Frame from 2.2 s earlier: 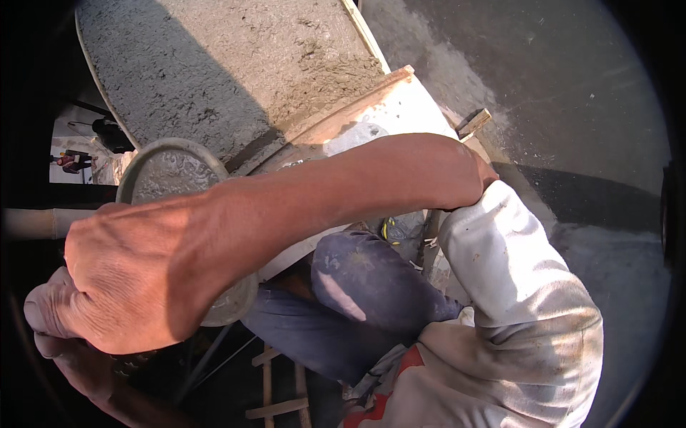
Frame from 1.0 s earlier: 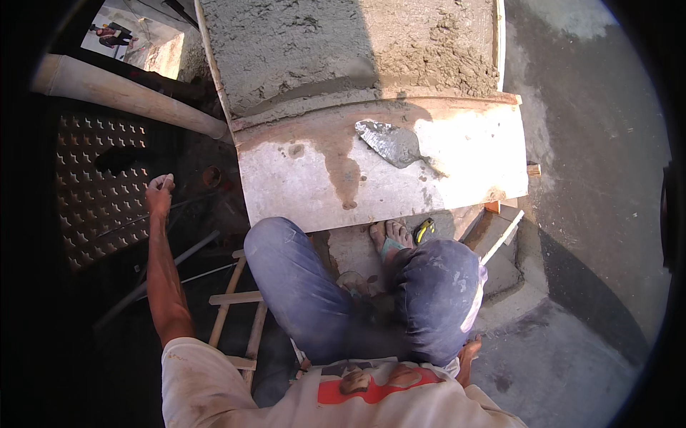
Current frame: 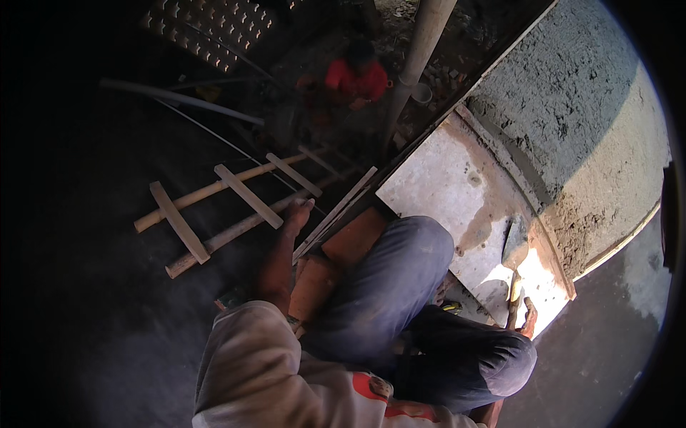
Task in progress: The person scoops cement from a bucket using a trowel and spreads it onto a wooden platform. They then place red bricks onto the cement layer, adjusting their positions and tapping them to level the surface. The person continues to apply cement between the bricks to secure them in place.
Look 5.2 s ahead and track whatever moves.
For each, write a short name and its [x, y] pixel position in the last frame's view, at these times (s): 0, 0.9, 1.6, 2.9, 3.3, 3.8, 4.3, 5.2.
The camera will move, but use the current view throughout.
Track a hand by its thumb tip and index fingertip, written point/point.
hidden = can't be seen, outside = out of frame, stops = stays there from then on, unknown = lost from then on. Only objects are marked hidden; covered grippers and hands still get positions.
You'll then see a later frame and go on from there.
orange cement bucket: hidden [310, 168] [342, 105] [485, 411] [453, 382] [442, 348] [448, 349] hidden
left hand: [313, 202]/[309, 206] [295, 159]/[293, 169] unknown
right hand: [510, 306]/[529, 296] [478, 255]/[480, 214] [486, 241]/[506, 219] outside [464, 403]/[457, 405] [444, 367]/[443, 360] [456, 358]/[448, 356] [500, 284]/[502, 285]

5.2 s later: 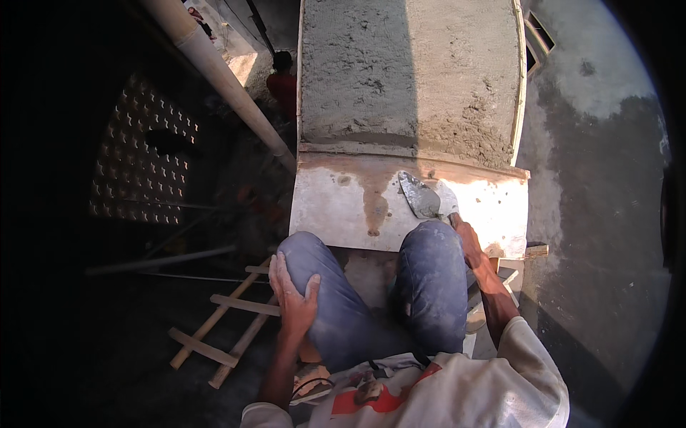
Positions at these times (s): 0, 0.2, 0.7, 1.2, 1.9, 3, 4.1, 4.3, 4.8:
trowel with wooden handle: [427, 200] [440, 203] [508, 168] [506, 180] [416, 148] [336, 137] [476, 146] [493, 151] [508, 161]
right hand: [445, 227]/[452, 227] [445, 229]/[453, 225] [512, 192]/[516, 192] [510, 188]/[504, 194] [423, 144]/[408, 142] [355, 149]/[363, 151] [493, 172]/[495, 171] [509, 175]/[510, 177] [517, 174]/[520, 186]

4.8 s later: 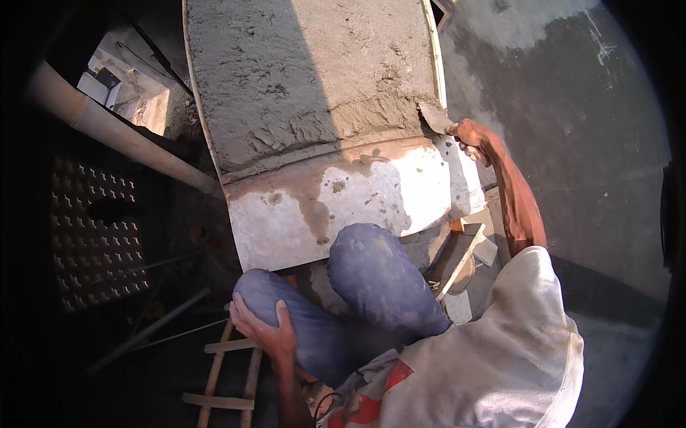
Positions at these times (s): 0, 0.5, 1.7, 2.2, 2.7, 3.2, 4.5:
trowel with wooden handle: [438, 121] [444, 130] [327, 149] [363, 160] [268, 158] [324, 133] hidden
left hand: [279, 306]/[236, 295] [277, 308]/[235, 297] [278, 308]/[235, 297] [282, 306]/[237, 298] [283, 305]/[237, 297] [281, 306]/[235, 298] [334, 391]/[311, 387]
right hand: [452, 130]/[459, 141] [452, 140]/[447, 151] [337, 139]/[327, 142] [383, 171]/[392, 162] [289, 165]/[291, 162] [347, 135]/[349, 134] [409, 198]/[408, 185]

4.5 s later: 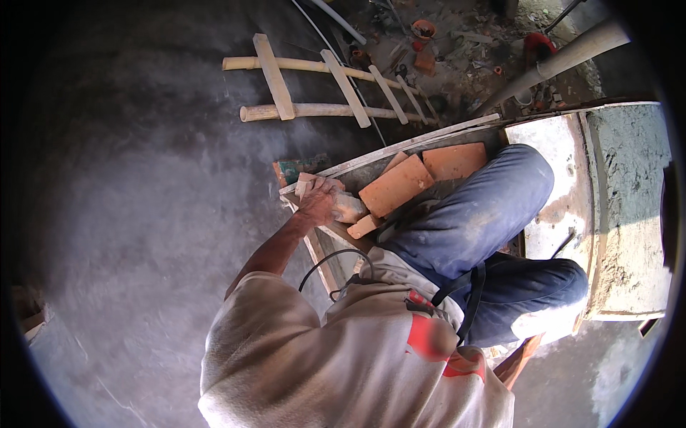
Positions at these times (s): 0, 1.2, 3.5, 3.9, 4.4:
rough orange brick: [313, 188] [555, 205] [563, 202] stops
red brick with white mortar edge: [348, 207] hidden [330, 205] [327, 174] [581, 135]
left hand: [338, 217]/[336, 188] [545, 181]/[536, 170] [316, 208]/[306, 188] [310, 174]/[300, 172] [598, 94]/[581, 93]
right hand: [545, 289]/[551, 286] [536, 245]/[596, 218] [553, 218]/[578, 197] [572, 209]/[587, 188] [575, 196]/[611, 114]

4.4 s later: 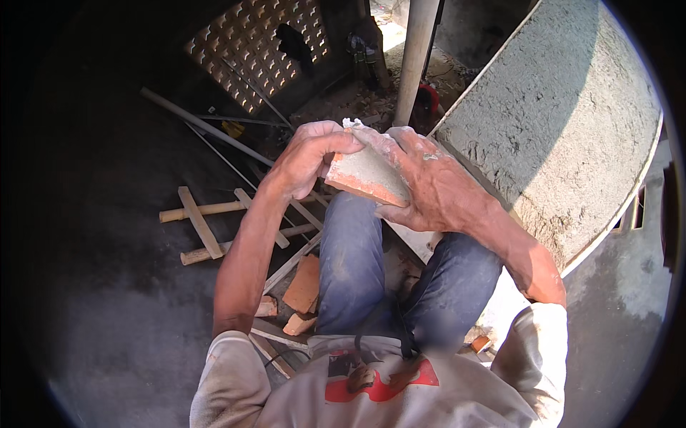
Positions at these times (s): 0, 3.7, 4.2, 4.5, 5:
red brick with white mortar edge: [368, 171] [455, 144] [456, 143] stops
right hand: [390, 215]/[375, 137] [469, 156]/[463, 138] [470, 157]/[463, 138] [492, 198]/[487, 159] [483, 245]/[482, 229]

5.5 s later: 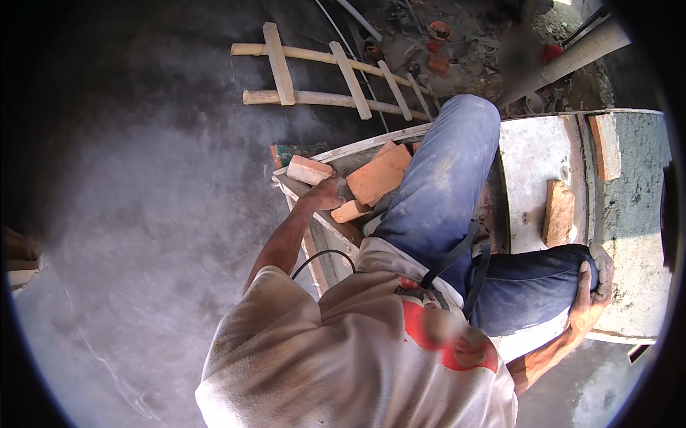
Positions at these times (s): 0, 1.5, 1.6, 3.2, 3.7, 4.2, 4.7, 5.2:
light orange brick: [349, 211] [620, 205] [617, 205] [592, 198] [590, 200] [608, 211] stops
left hand: [343, 201]/[342, 184] [472, 130]/[476, 107] [458, 127]/[462, 106] unknown
right hand: [588, 265]/[594, 250] [615, 225]/[641, 206] [611, 224]/[637, 204] [590, 233]/[608, 210] [591, 235]/[607, 210] [603, 233]/[620, 212] [563, 245]/[567, 225] [564, 242]/[569, 214]

